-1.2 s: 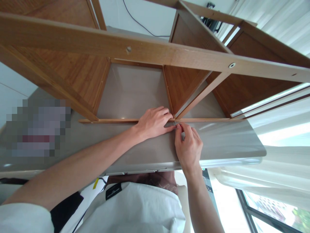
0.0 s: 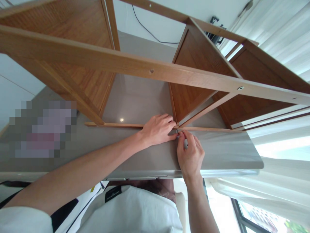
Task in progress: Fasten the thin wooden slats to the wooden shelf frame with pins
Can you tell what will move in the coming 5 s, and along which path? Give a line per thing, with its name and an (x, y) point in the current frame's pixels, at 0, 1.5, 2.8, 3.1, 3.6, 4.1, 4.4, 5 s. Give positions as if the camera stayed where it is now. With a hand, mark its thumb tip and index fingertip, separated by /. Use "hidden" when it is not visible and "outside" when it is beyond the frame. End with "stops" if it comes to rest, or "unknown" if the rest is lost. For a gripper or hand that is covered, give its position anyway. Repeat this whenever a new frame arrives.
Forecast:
right hand: (182, 136)/(180, 132) (186, 133)/(186, 134) (184, 134)/(184, 133) (184, 134)/(184, 133) (186, 132)/(186, 133) (187, 132)/(187, 134) (184, 134)/(184, 134) (181, 136)/(179, 133)

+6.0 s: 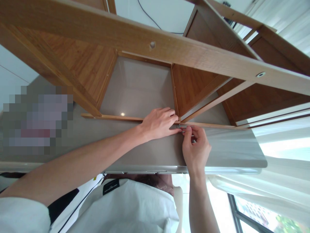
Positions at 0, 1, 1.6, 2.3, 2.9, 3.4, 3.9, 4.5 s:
right hand: (189, 128)/(187, 129) (182, 133)/(180, 128) (189, 127)/(188, 129) (189, 128)/(188, 129) (184, 133)/(182, 130) (184, 130)/(182, 128) (189, 127)/(188, 129) (186, 130)/(185, 129)

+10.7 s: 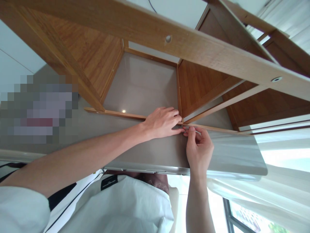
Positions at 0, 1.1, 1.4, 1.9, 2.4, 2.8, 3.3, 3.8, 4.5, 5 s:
right hand: (191, 128)/(190, 130) (191, 128)/(191, 129) (192, 127)/(191, 130) (190, 130)/(191, 129) (185, 133)/(184, 127) (190, 127)/(189, 128) (192, 129)/(190, 130) (186, 132)/(185, 128) (189, 127)/(188, 127) (185, 132)/(183, 127)

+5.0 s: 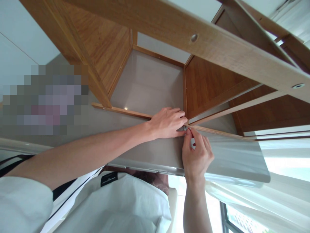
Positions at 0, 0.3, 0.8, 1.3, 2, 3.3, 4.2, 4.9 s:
right hand: (190, 133)/(188, 129) (192, 132)/(191, 130) (193, 132)/(191, 130) (192, 132)/(192, 130) (192, 131)/(191, 128) (195, 130)/(193, 130) (196, 129)/(198, 130) (194, 133)/(193, 132)

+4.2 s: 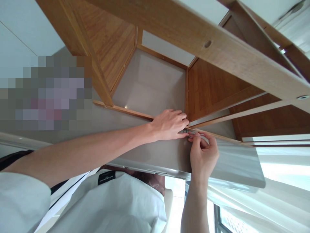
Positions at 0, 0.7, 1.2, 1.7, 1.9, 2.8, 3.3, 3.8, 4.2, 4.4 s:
right hand: (197, 132)/(198, 134) (194, 136)/(193, 136) (193, 136)/(192, 133) (192, 136)/(192, 133) (191, 137)/(191, 132) (197, 134)/(194, 136) (193, 136)/(193, 133) stops

